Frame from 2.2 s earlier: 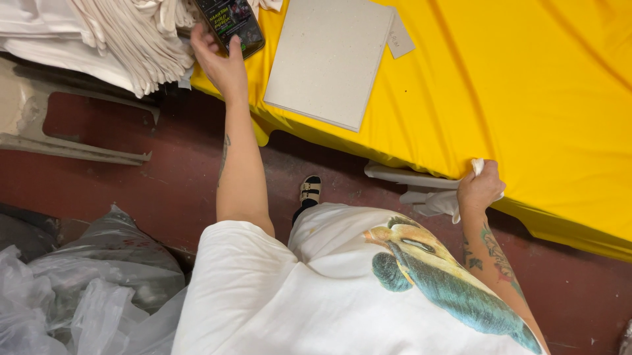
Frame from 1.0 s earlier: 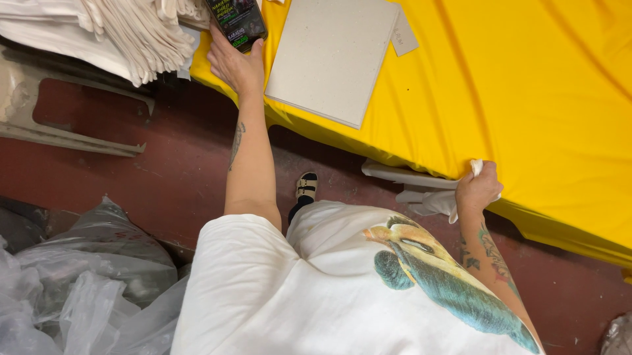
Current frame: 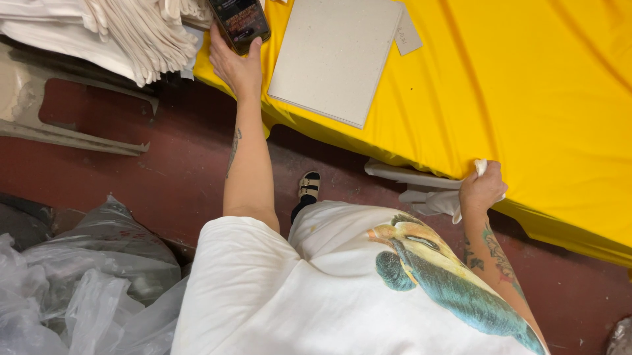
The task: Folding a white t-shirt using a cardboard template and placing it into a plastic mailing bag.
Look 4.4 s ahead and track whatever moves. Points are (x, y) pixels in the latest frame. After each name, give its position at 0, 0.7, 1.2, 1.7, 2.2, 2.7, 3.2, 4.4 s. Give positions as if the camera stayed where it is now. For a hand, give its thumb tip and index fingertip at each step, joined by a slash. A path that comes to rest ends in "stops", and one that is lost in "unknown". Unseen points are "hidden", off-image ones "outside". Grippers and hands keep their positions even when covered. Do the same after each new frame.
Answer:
left hand: (259, 39)/(211, 23) (234, 20)/(202, 6) (234, 33)/(212, 13) (271, 29)/(248, 3) (274, 22)/outside (274, 42)/(252, 17) (271, 42)/(249, 16) (266, 47)/(242, 23)

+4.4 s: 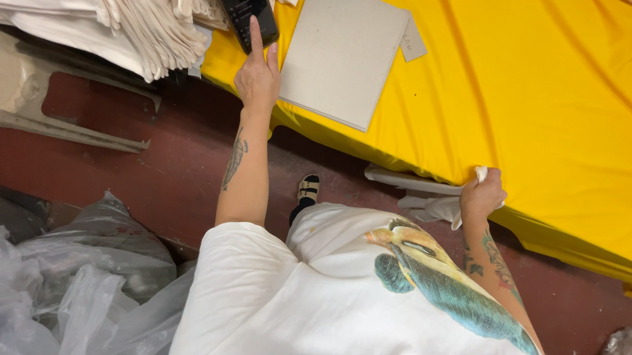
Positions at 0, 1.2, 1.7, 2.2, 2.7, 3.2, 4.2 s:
left hand: (275, 46)/(253, 21) (270, 59)/(253, 34) (263, 51)/(245, 26) (279, 67)/(269, 45) (279, 63)/(272, 43) stops

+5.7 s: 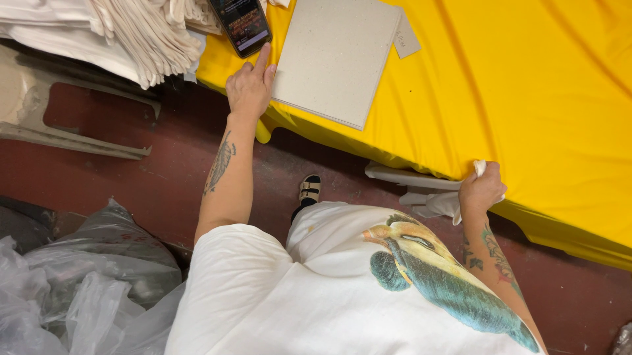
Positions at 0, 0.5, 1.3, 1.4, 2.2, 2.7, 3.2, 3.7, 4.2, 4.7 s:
left hand: (273, 67)/(266, 44) (274, 63)/(265, 41) (274, 62)/(264, 41) (274, 61)/(263, 40) (267, 55)/(252, 29) (250, 47)/(237, 21) (263, 55)/(255, 30) (273, 65)/(264, 39) (274, 67)/(265, 43) (261, 51)/(247, 25)

